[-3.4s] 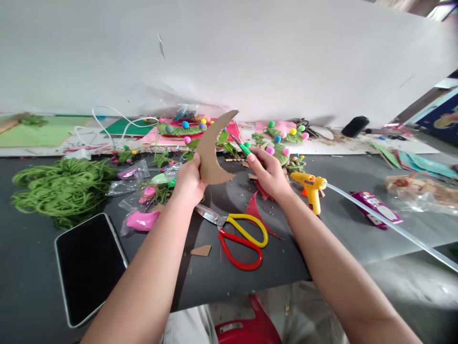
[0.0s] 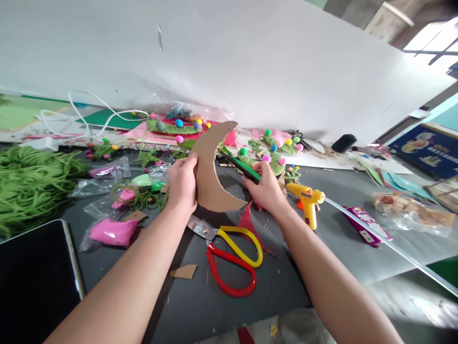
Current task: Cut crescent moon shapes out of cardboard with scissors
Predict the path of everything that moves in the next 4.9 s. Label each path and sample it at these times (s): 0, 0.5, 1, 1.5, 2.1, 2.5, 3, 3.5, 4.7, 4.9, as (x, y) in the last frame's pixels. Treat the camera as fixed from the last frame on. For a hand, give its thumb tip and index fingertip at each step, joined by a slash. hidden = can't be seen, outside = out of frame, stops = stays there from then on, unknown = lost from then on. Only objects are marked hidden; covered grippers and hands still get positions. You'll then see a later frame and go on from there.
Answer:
green utility knife: (245, 169) (226, 174) (234, 172) (239, 171) (237, 168) (237, 167) (240, 169) (239, 166) (263, 147) (253, 156)
left hand: (197, 152)/(194, 164) (193, 155)/(202, 157) (196, 157)/(208, 158) (195, 156)/(207, 158) (195, 157)/(207, 158) (196, 159)/(207, 155) (195, 157)/(208, 154) (200, 160)/(210, 156) (202, 163)/(203, 164) (201, 163)/(204, 163)
right hand: (240, 178)/(249, 173) (234, 180)/(229, 174) (233, 178)/(230, 168) (238, 176)/(234, 168) (238, 173)/(235, 165) (239, 170)/(236, 161) (242, 173)/(237, 164) (240, 171)/(236, 163) (263, 158)/(259, 148) (263, 162)/(257, 150)

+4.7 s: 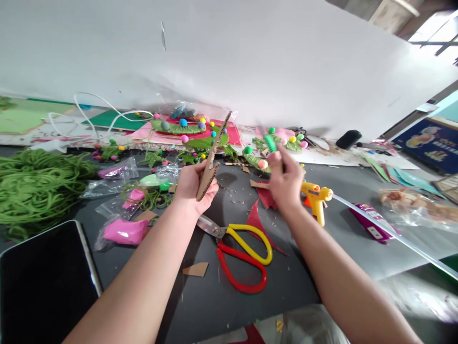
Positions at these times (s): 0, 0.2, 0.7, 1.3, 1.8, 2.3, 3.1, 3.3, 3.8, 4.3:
cardboard crescent with red backing: (210, 162) (210, 164) (211, 164) (212, 165) (213, 164) (209, 166) (207, 167) (211, 165) (212, 168) (228, 151)
green utility knife: (272, 146) (262, 155) (244, 166) (246, 167) (246, 165) (248, 164) (246, 165) (245, 167) (250, 168) (251, 162)
left hand: (209, 162)/(211, 164) (208, 163)/(212, 163) (210, 164)/(216, 163) (210, 164)/(215, 165) (212, 166)/(212, 171) (213, 172)/(211, 170) (209, 167)/(208, 168) (213, 165)/(212, 170) (213, 158)/(217, 169) (216, 168)/(218, 166)
right hand: (271, 157)/(266, 147) (271, 161)/(264, 149) (249, 169)/(244, 159) (248, 173)/(242, 163) (248, 170)/(242, 160) (251, 169)/(245, 159) (249, 170)/(244, 160) (247, 171)/(243, 161) (251, 173)/(246, 164) (255, 165)/(252, 170)

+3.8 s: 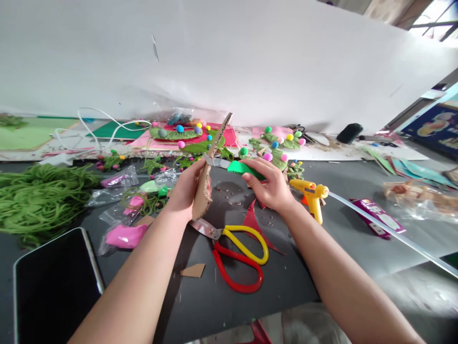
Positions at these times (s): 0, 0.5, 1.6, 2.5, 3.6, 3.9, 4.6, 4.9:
cardboard crescent with red backing: (206, 171) (220, 154) (213, 145) (209, 144) (210, 145) (213, 145) (205, 142) (204, 142)
green utility knife: (242, 169) (244, 163) (237, 173) (241, 175) (242, 175) (241, 176) (234, 180) (234, 181)
left hand: (206, 161)/(210, 172) (209, 171)/(212, 169) (209, 163)/(196, 173) (207, 162)/(193, 174) (208, 162)/(195, 174) (209, 162)/(195, 174) (204, 161)/(194, 172) (203, 161)/(193, 172)
right hand: (243, 175)/(238, 165) (247, 166)/(245, 172) (232, 175)/(231, 184) (236, 177)/(237, 186) (236, 175)/(241, 190) (236, 176)/(241, 189) (233, 183)/(230, 189) (232, 184)/(228, 191)

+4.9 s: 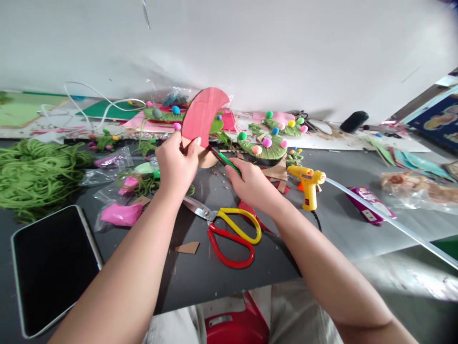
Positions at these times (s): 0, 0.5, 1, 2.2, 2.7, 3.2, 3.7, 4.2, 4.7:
cardboard crescent with red backing: (199, 122) (204, 123) (203, 123) (199, 153) (225, 176) (221, 172) (220, 174) (222, 173) (227, 176)
green utility knife: (228, 161) (228, 162) (226, 161) hidden (243, 178) stops
left hand: (197, 143)/(187, 154) (200, 144)/(189, 153) (201, 143)/(189, 152) (188, 140)/(188, 137) (207, 168)/(223, 155) (218, 155)/(218, 153) (216, 156)/(215, 152) (218, 156)/(217, 152) (221, 157)/(220, 153)
right hand: (227, 168)/(224, 175) (228, 168)/(225, 172) (229, 168)/(225, 171) (232, 164)/(230, 163) (236, 150)/(240, 163) (225, 158)/(232, 170) (246, 144)/(249, 160) (234, 156)/(234, 163) (239, 163)/(242, 166)

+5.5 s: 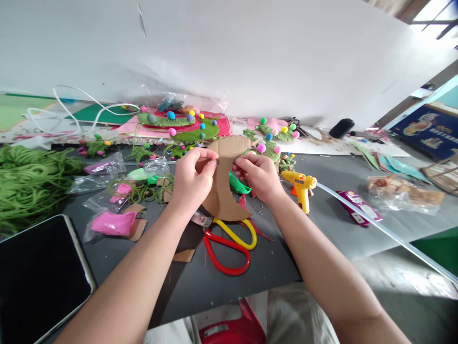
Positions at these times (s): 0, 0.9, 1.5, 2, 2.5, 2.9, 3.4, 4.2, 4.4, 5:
cardboard crescent with red backing: (222, 179) (221, 182) (216, 178) (216, 179) (220, 180) (216, 177) (216, 176) (218, 174) (208, 173) (220, 186)
left hand: (217, 162)/(217, 160) (218, 163)/(214, 159) (214, 159)/(212, 155) (211, 159)/(211, 156) (216, 163)/(215, 160) (211, 158)/(209, 154) (213, 158)/(212, 156) (210, 158)/(210, 156) (201, 155)/(200, 150) (214, 158)/(207, 142)
right hand: (236, 159)/(235, 165) (237, 157)/(235, 163) (241, 165)/(245, 171) (232, 159)/(229, 164) (234, 163)/(233, 169) (236, 160)/(246, 172) (221, 168)/(228, 178) (225, 167)/(231, 176) (235, 150)/(246, 168) (225, 190)/(238, 203)

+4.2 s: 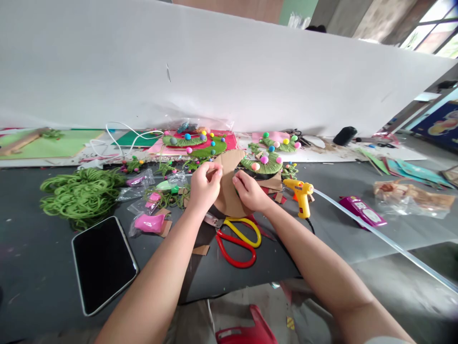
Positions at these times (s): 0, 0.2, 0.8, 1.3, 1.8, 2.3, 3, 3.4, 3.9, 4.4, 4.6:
cardboard crescent with red backing: (227, 183) (219, 183) (228, 193) (226, 180) (216, 172) (191, 168) (223, 183) (228, 187) (220, 177) (209, 183) (210, 189)
left hand: (220, 171)/(220, 169) (213, 169)/(212, 165) (223, 171)/(218, 159) (219, 201)/(214, 191) (213, 197)/(207, 189) (199, 190)/(186, 174) (223, 206)/(210, 182) (225, 207)/(217, 177) (218, 200)/(209, 178) (206, 189)/(199, 183) (209, 191)/(202, 185)
right hand: (232, 177)/(238, 184) (240, 164)/(249, 178) (232, 195)/(243, 206) (232, 181)/(241, 195) (233, 212)/(230, 211) (235, 247)/(240, 234) (243, 198)/(241, 199) (242, 196)/(243, 201) (244, 190)/(246, 196) (241, 208)/(239, 206) (242, 209)/(240, 209)

